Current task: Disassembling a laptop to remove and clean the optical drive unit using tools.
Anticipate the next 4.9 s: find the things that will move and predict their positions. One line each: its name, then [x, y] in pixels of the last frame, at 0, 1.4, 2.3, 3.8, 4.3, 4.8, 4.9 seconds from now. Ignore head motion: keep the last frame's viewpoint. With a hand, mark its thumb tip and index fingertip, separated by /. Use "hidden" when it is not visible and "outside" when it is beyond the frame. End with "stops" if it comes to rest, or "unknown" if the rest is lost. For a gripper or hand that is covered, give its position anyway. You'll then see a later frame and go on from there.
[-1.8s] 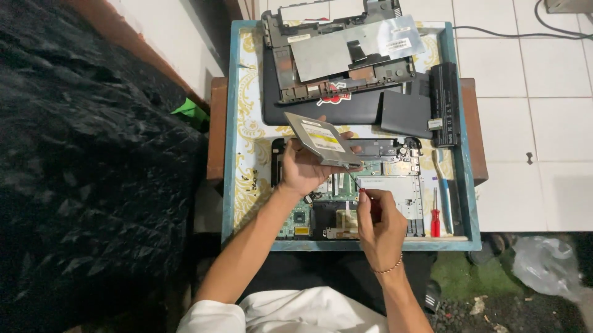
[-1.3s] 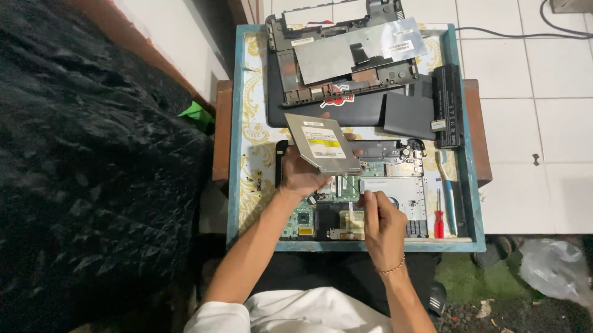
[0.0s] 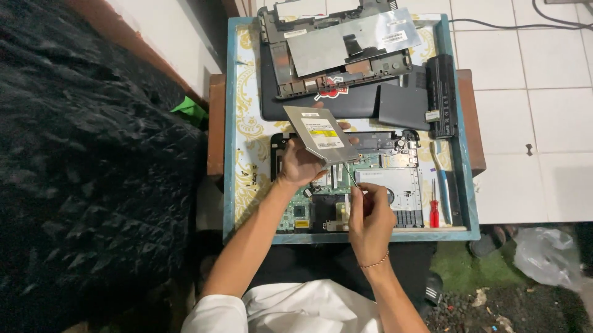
slim red screwdriver: [357, 187] [380, 184] [421, 188] stops
larger red screwdriver: [434, 204] [434, 204] [436, 205] [359, 174] [357, 170] [365, 179] [366, 178]
left hand: [288, 123]/[325, 110] [297, 140]/[311, 100] [288, 126]/[316, 106] [300, 139]/[313, 106] [300, 136]/[318, 107] stops
right hand: [356, 189]/[358, 187] [389, 191]/[376, 183] [435, 202]/[438, 202] [360, 176]/[355, 178] [359, 174]/[353, 167] [361, 176]/[363, 164] [363, 172]/[363, 169]

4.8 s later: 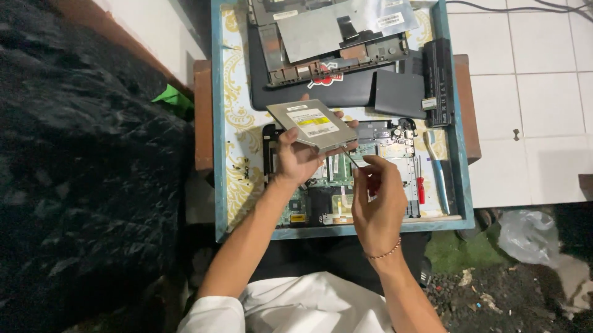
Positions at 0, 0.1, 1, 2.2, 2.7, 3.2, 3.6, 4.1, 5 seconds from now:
left hand: [296, 127]/[307, 92] [296, 124]/[307, 93] [287, 118]/[309, 94] [289, 120]/[316, 98] [292, 125]/[309, 94] [296, 129]/[308, 94] stops
right hand: [359, 169]/[362, 157] [361, 164]/[361, 162] [358, 165]/[365, 152] [359, 174]/[353, 169] [367, 173]/[367, 155] [363, 171]/[365, 156] [364, 168]/[371, 155] [368, 165]/[382, 149] [373, 174]/[379, 168]

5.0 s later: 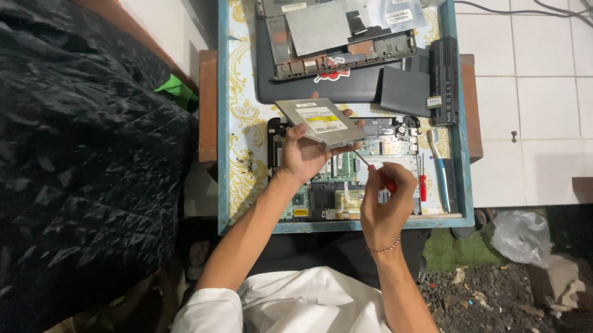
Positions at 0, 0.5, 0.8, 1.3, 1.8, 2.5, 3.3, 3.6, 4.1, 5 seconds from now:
silver optical drive: [320, 122] [330, 128] [338, 133] [346, 136] [340, 129] [330, 129] stops
larger red screwdriver: [377, 173] [386, 180] [389, 186] [394, 189] [392, 181] [357, 179] [386, 175] [367, 178] [368, 183] [368, 184]
left hand: [302, 124]/[316, 91] [322, 139]/[323, 93] [342, 156]/[328, 97] [351, 158]/[336, 100] [345, 150]/[329, 95] [335, 148]/[319, 95] [313, 131]/[322, 93] [316, 135]/[323, 92] stops
right hand: [378, 171]/[385, 164] [387, 177]/[392, 168] [381, 186]/[393, 177] [386, 188]/[391, 181] [386, 182]/[388, 178] [356, 180]/[359, 173] [383, 181]/[376, 176] [367, 181]/[357, 172] [365, 180]/[357, 168] [362, 182]/[357, 170]

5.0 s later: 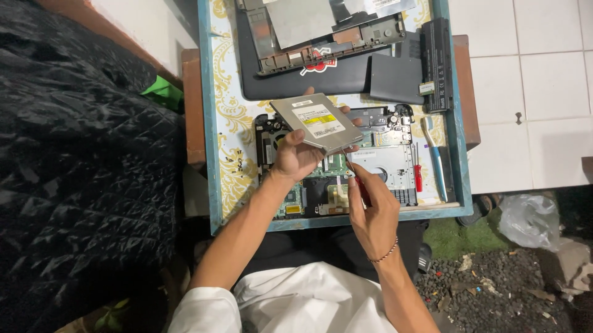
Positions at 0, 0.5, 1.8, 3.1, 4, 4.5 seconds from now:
right hand: [351, 177]/[345, 164] [356, 178]/[351, 166] [366, 172]/[352, 182] [363, 177]/[358, 162] [365, 171]/[361, 167] [350, 176]/[368, 159]

